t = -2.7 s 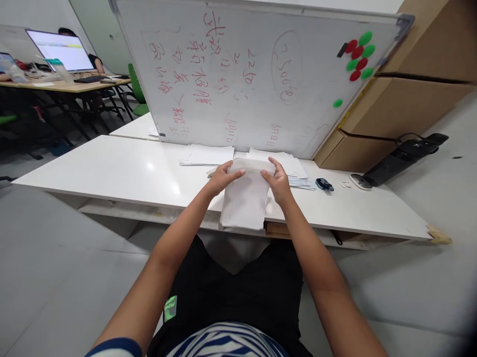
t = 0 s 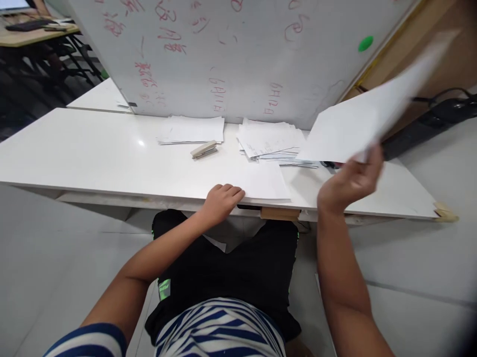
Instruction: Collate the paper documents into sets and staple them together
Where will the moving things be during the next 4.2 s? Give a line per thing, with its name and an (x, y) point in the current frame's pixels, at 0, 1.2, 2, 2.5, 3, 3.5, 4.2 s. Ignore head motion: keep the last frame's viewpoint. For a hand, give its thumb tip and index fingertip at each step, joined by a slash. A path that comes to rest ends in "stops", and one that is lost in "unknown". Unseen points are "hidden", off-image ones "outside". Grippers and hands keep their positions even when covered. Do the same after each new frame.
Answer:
set of white printed sheets: hidden (256, 180) (256, 188) (254, 187) (248, 217) (250, 191) (239, 176)
left hand: (235, 196)/(242, 195) (225, 205)/(228, 194) (209, 213)/(218, 215) (229, 199)/(234, 215) (220, 230)/(226, 245) (214, 198)/(220, 191) (216, 177)/(217, 171)

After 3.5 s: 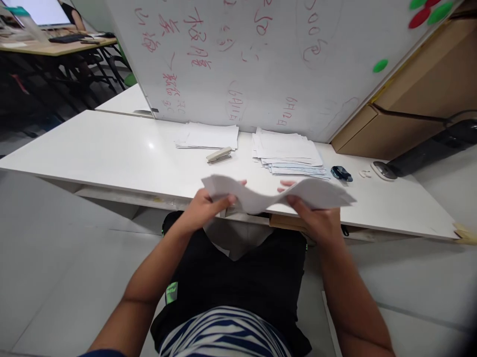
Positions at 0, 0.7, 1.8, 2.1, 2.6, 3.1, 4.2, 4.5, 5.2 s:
beige stapler: (219, 155) (219, 155) (223, 155) (218, 163) (219, 163) (218, 166) (214, 163) stops
set of white printed sheets: (268, 196) (256, 182) (270, 160) (261, 165) (249, 168) (238, 167) (251, 156) (259, 109) (228, 124)
left hand: (236, 200)/(239, 194) (236, 181)/(234, 176) (227, 156)/(225, 155) (222, 153)/(221, 161) (225, 148)/(221, 144) (225, 148)/(224, 148) (205, 143)/(202, 135) (196, 161)/(190, 152) (202, 162)/(195, 153)
right hand: (286, 199)/(289, 188) (272, 182)/(271, 179) (277, 173)/(279, 170) (276, 172)/(275, 171) (265, 171)/(265, 173) (253, 168)/(253, 169) (265, 165)/(266, 166) (279, 124)/(281, 126) unknown

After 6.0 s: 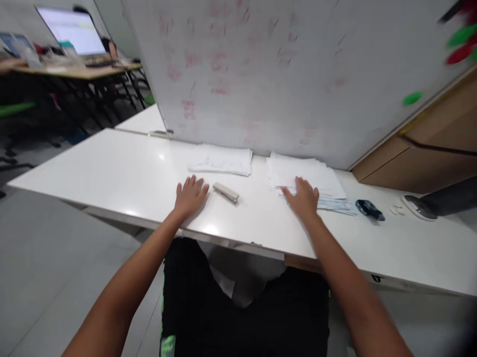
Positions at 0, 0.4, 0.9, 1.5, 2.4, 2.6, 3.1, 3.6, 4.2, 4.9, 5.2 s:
set of white paper sheets: hidden hidden hidden hidden hidden hidden hidden hidden hidden (293, 174) (283, 198)
left hand: (205, 185)/(202, 178) (278, 208)/(281, 196) (284, 194)/(278, 180) (281, 190)/(276, 176) (279, 184)/(277, 171) (277, 186)/(269, 176) (280, 190)/(276, 178) (277, 187)/(273, 173) (274, 185)/(271, 174) (277, 185)/(276, 172) (282, 173)/(284, 172)
right hand: (283, 187)/(294, 178) (298, 182)/(292, 186) (286, 189)/(289, 178) (289, 183)/(286, 180) (293, 185)/(288, 178) (291, 186)/(287, 178) (286, 191)/(284, 178) (285, 190)/(284, 179) (283, 190)/(284, 179) (294, 182)/(288, 184) (288, 201)/(284, 189)

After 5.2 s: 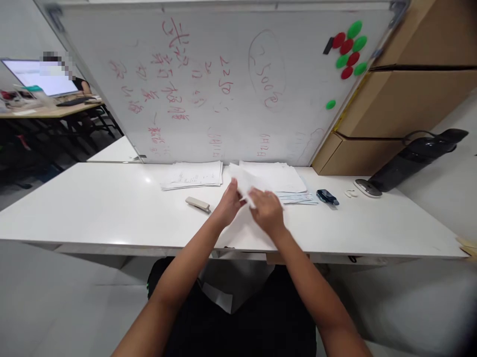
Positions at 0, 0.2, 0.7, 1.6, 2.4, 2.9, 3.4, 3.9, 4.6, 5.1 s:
set of white paper sheets: (246, 200) (234, 216) (230, 263) (241, 221) (248, 222) (230, 215) (225, 210) (224, 213) (225, 216) (235, 213)
left hand: (237, 179)/(245, 177) (216, 221)/(219, 217) (207, 262)/(209, 258) (221, 219)/(223, 212) (200, 183)/(206, 188) (194, 183)/(207, 189) (206, 192)/(205, 184) (209, 194)/(205, 184) (209, 193)/(206, 185) (193, 184)/(202, 188)
right hand: (251, 202)/(247, 192) (224, 258)/(220, 238) (263, 271)/(265, 258) (254, 221)/(255, 214) (259, 233)/(260, 230) (239, 224)/(241, 220) (234, 218)/(237, 214) (231, 223)/(233, 217) (229, 231)/(228, 229) (238, 227)/(240, 230)

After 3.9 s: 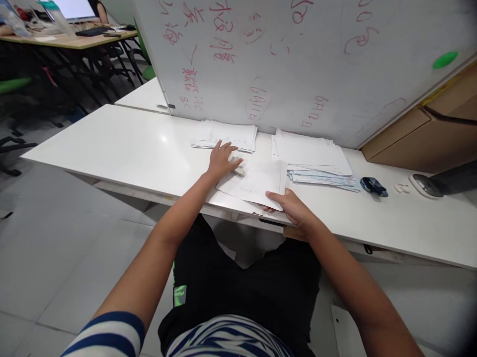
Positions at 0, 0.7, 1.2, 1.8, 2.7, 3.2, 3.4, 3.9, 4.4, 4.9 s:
beige stapler: (235, 168) (236, 168) (235, 166) (235, 166) (240, 169) (241, 168) (241, 165) (245, 164) (244, 162) (233, 162)
set of white paper sheets: (255, 181) (257, 184) (269, 183) (294, 204) (233, 126) (228, 134) stops
left hand: (240, 160)/(237, 149) (241, 159)/(237, 150) (229, 144)/(234, 152) (231, 146)/(233, 159) (247, 173)/(241, 169) (246, 174)/(239, 167) (246, 172)/(240, 166) (248, 168)/(248, 159) (247, 165)/(244, 156) (288, 168)/(289, 162)
right hand: (264, 192)/(264, 188) (263, 200)/(259, 198) (272, 198)/(272, 201) (315, 224)/(314, 231) (246, 135)/(250, 136) (274, 156)/(281, 146) (282, 166)/(292, 155) (292, 161)/(290, 157) (300, 159)/(295, 153) (301, 158)/(293, 158)

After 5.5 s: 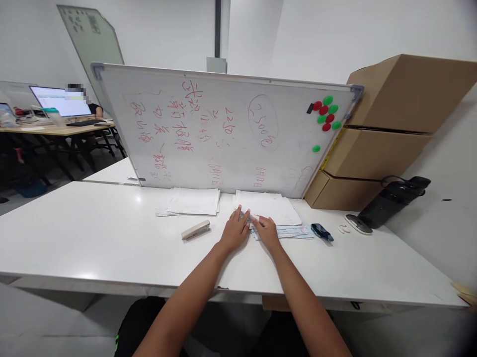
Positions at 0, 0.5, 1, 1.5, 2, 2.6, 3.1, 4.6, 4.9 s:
set of white paper sheets: hidden (267, 210) (266, 209) (266, 209) (265, 210) (265, 211) (264, 211) (232, 309) (225, 253)
left hand: (249, 225)/(250, 212) (248, 227)/(248, 210) (249, 225)/(251, 223) (249, 224)/(251, 225) (246, 221)/(249, 221) (247, 220)/(250, 218) (246, 221)/(250, 218) (173, 344)/(173, 292) (204, 264)/(205, 252)
right hand: (253, 219)/(252, 226) (258, 217)/(259, 228) (259, 216)/(265, 229) (258, 216)/(263, 229) (255, 221)/(251, 221) (256, 222)/(251, 224) (254, 222)/(252, 229) (269, 315)/(263, 302) (257, 267)/(253, 256)

